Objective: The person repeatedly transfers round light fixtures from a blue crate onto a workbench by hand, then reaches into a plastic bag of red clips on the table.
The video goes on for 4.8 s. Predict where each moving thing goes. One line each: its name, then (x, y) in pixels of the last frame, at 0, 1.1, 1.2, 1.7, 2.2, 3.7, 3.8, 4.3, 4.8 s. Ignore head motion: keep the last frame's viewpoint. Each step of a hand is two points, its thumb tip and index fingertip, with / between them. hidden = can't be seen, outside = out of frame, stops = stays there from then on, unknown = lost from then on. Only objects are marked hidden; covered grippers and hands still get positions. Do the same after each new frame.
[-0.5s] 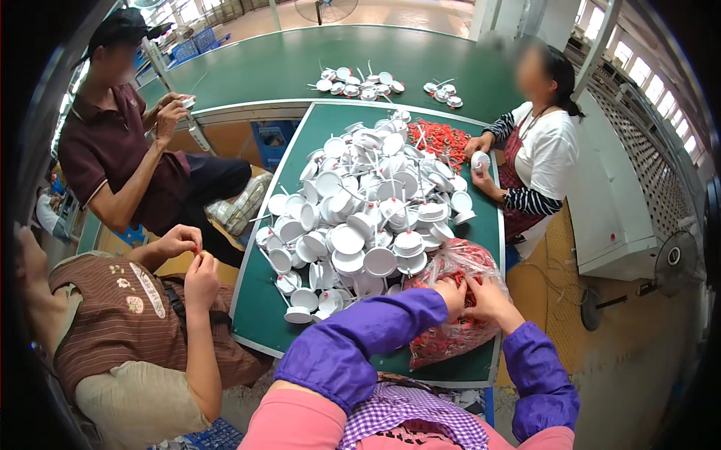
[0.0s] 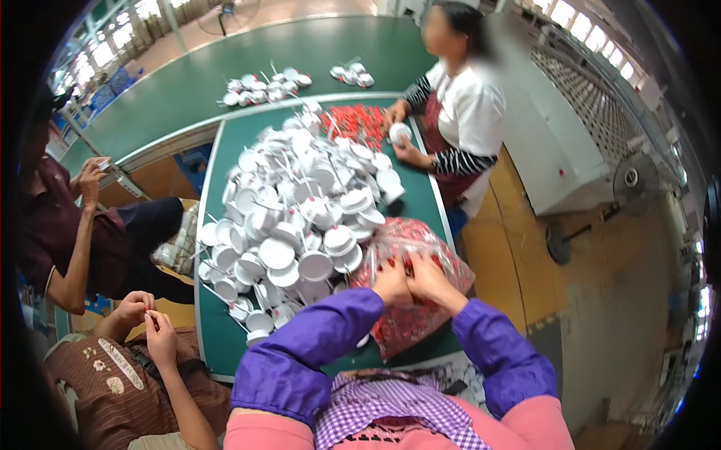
handful of red clips: hidden hidden hidden hidden hidden (403, 264) (402, 259) (323, 192) (210, 129)
left hand: (410, 302)/(392, 250) (403, 309)/(389, 254) (406, 302)/(387, 253) (398, 260)/(377, 245) (400, 248)/(400, 251) (405, 263)/(400, 251) (400, 259)/(395, 247) (313, 189)/(310, 179) (196, 131)/(201, 128)
right hand: (401, 276)/(409, 253) (410, 259)/(417, 261) (410, 256)/(417, 261) (404, 251)/(407, 243) (410, 248)/(407, 252) (415, 257)/(409, 257) (411, 252)/(406, 253) (332, 179)/(331, 178) (207, 128)/(211, 130)

